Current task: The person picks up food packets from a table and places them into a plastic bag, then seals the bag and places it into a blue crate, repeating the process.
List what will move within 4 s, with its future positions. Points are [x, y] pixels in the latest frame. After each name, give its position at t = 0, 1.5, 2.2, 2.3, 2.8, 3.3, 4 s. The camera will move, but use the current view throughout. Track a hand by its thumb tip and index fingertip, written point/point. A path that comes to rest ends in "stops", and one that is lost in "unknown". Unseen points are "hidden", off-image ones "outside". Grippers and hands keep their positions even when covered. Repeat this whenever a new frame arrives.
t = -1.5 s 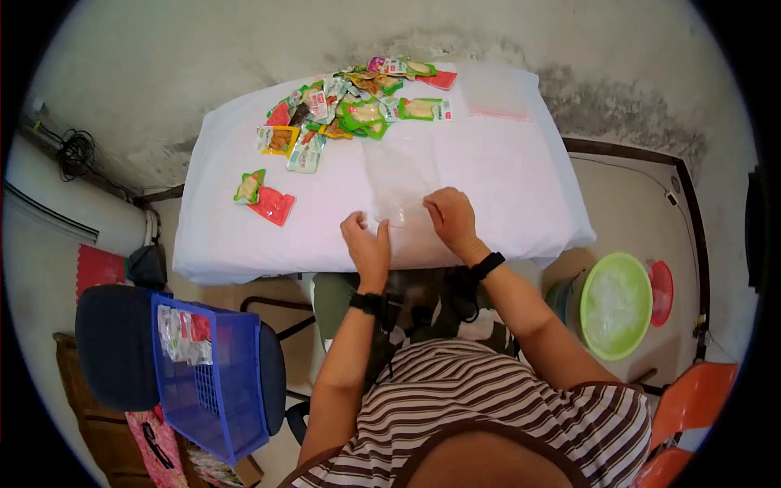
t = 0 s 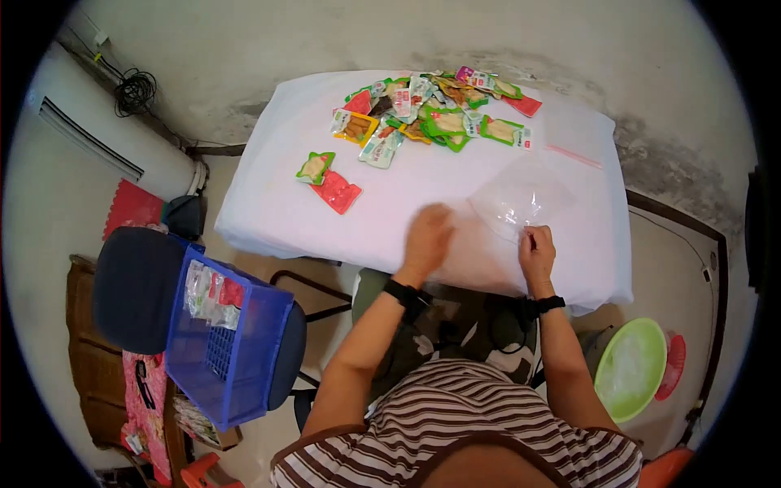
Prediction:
clear zip bag: [520, 203] [512, 200] [511, 200] [505, 213] stops
red snack packet: [337, 192] [480, 244] [525, 228] [527, 234] [528, 240] [530, 227] [534, 199]
left hand: [451, 229]/[449, 208] [463, 249]/[468, 235] [503, 244]/[499, 242] [501, 260]/[492, 256] [501, 283]/[506, 265] [505, 292]/[516, 267] [529, 263]/[538, 241]
right hand: [527, 231]/[527, 228] [523, 237]/[524, 229] [528, 248]/[529, 242] [534, 254]/[536, 248] [523, 275]/[533, 253] [530, 260]/[537, 243] [541, 258]/[544, 249]

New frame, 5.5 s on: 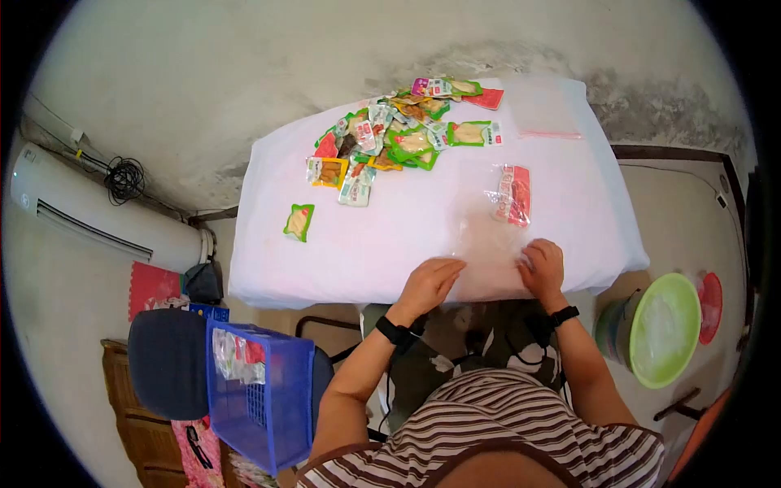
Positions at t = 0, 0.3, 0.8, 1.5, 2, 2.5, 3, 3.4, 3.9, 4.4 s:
clear zip bag: [494, 212] [494, 209] [501, 210] [501, 210] [500, 216] [501, 217] [507, 222] [504, 218] [508, 219] [504, 213]
clear packet with dark meat: [347, 145] [347, 145] [339, 139] [473, 258] [564, 305] [532, 307] [509, 254] [491, 221] [489, 214] [485, 203]
left hand: [456, 273]/[463, 260] [399, 186]/[398, 172] [348, 147]/[348, 137] [454, 264]/[466, 247] [496, 277]/[489, 254] [494, 266]/[494, 264] [507, 267]/[509, 263] [507, 270]/[510, 265] [505, 271]/[508, 266] [503, 266]/[507, 258]
right hand: [523, 259]/[527, 251] [526, 254]/[527, 249] [529, 253]/[531, 248] [527, 283]/[507, 275] [586, 314]/[582, 295] [553, 317]/[549, 298] [524, 274]/[524, 252] [513, 241]/[510, 226] [513, 250]/[512, 227] [516, 238]/[508, 221]

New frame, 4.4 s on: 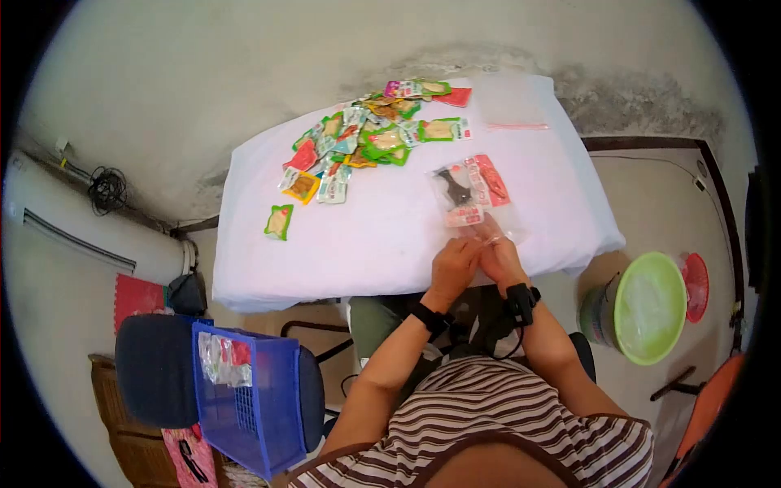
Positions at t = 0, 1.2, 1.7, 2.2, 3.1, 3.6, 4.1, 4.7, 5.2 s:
clear zip bag: [476, 201] [483, 213] [492, 216] [492, 211] [481, 198] [481, 199] [478, 197] [480, 208] [480, 208]
yellow snack packet: [299, 184] [276, 203] [482, 276] [524, 279] [487, 200] [488, 188] [482, 176] stops
left hand: [477, 248]/[480, 240] [263, 208]/[261, 202] [460, 260]/[467, 254] [500, 259]/[501, 236] [490, 241]/[494, 235] [488, 240]/[493, 234] [493, 241]/[497, 233] [420, 206]/[416, 198] [292, 224]/[283, 210]
right hand: [488, 221]/[479, 207] [509, 263]/[501, 266] [514, 291]/[509, 270] [544, 289]/[539, 280] [497, 228]/[491, 219] [506, 224]/[511, 209] [504, 207]/[498, 198] [517, 230]/[502, 220] [525, 248]/[510, 240]

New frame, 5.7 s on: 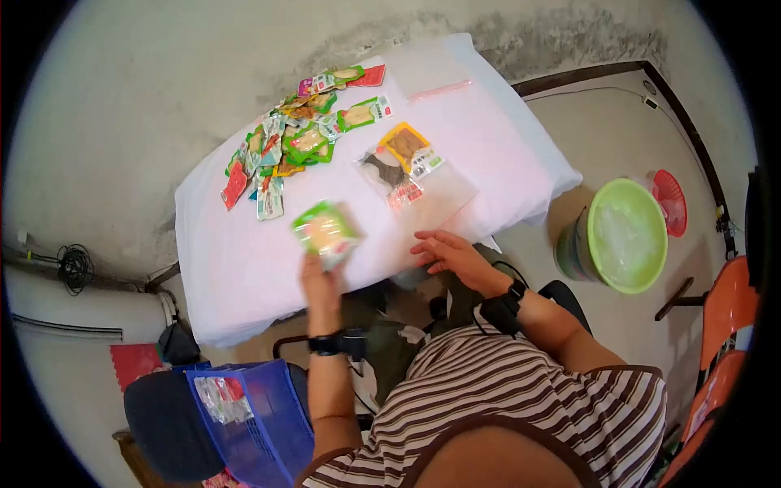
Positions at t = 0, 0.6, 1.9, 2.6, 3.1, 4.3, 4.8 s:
clear zip bag: [417, 183] [413, 179] [412, 172] [415, 171] [413, 172] [407, 181] [396, 173]
clear packet with dark meat: [389, 174] [389, 174] [389, 174] hidden hidden hidden [395, 198]
green snack packet: [326, 234] [475, 222] [400, 180] [387, 172] [383, 171] [389, 176] [380, 216]
left hand: [316, 247]/[318, 238] [434, 236]/[432, 213] [433, 229]/[438, 201] [428, 232]/[429, 203] [431, 237]/[433, 205] [385, 235]/[384, 232] [325, 166]/[320, 165]
right hand: [430, 239]/[415, 237] [495, 226]/[491, 224] [425, 183]/[418, 166] [432, 194]/[421, 181] [421, 191]/[408, 182] [466, 199]/[467, 195] [438, 115]/[437, 113]

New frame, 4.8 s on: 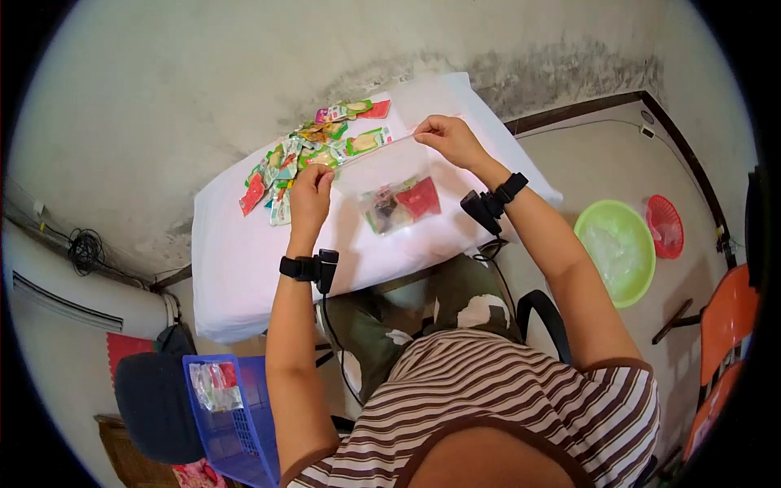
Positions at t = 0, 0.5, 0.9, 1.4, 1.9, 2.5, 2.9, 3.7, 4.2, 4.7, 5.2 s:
clear zip bag: [390, 189] [393, 193] [395, 193] [397, 193] [400, 192] [407, 189] [383, 160] [406, 221] [408, 212] [213, 333] [230, 388]
red snack packet: [417, 199] [420, 205] [423, 204] [426, 203] [427, 202] [431, 197] hidden hidden hidden [218, 311] [239, 377]
clear packet with dark meat: [386, 205] [391, 214] [393, 213] [395, 212] [393, 212] [394, 209] hidden hidden hidden [238, 342] [243, 397]
green snack packet: [372, 220] [378, 228] [381, 227] [384, 226] [382, 224] [383, 219] [385, 219] [389, 219] [389, 209] [244, 358] hidden
left hand: [330, 171]/[327, 171] [335, 182]/[333, 181] [336, 181]/[334, 181] [339, 182]/[337, 182] [359, 167]/[354, 155] [367, 161]/[365, 161] [338, 158]/[338, 154] [402, 252]/[404, 239] [406, 238]/[399, 221] [196, 358]/[197, 352] [215, 392]/[218, 393]
right hand: [417, 135]/[418, 135] [420, 140]/[420, 139] [422, 142]/[423, 141] [426, 141]/[425, 141] [423, 146]/[424, 146] [427, 141]/[427, 141] [421, 129]/[422, 130] [438, 211]/[440, 215] [441, 207]/[440, 207] [413, 217]/[411, 221] [401, 244]/[400, 249]

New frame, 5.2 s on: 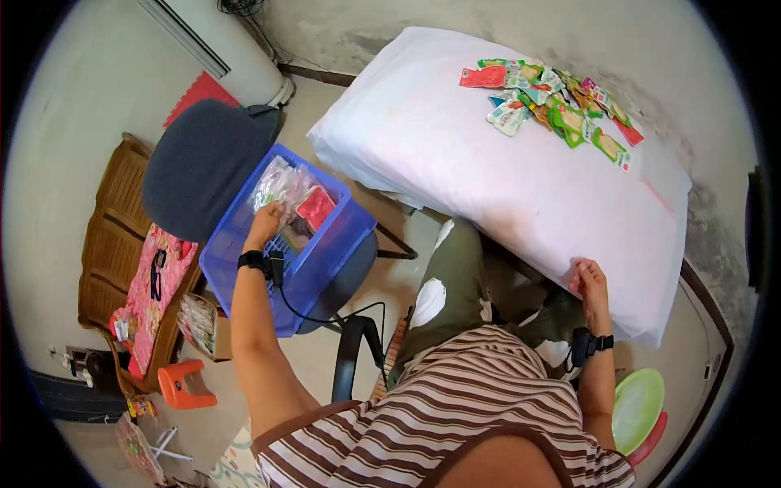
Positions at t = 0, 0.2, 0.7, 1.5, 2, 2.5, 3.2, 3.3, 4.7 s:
clear zip bag: hidden hidden hidden [674, 182] [666, 171] [670, 174] [609, 202] [608, 199] [615, 206]
left hand: [282, 203]/[282, 206] [293, 207]/[294, 205] [283, 211]/[281, 209] [562, 216]/[568, 209] [563, 219]/[568, 212] [562, 219]/[568, 212] [584, 235]/[594, 224] [583, 237]/[592, 226] [505, 140]/[490, 136]
right hand: [582, 259]/[576, 260] [583, 261]/[577, 264] [582, 261]/[576, 262] [664, 210]/[665, 209] [667, 201]/[666, 200] [672, 200]/[672, 201] [597, 228]/[600, 227] [599, 226]/[602, 225] [608, 246]/[610, 241]

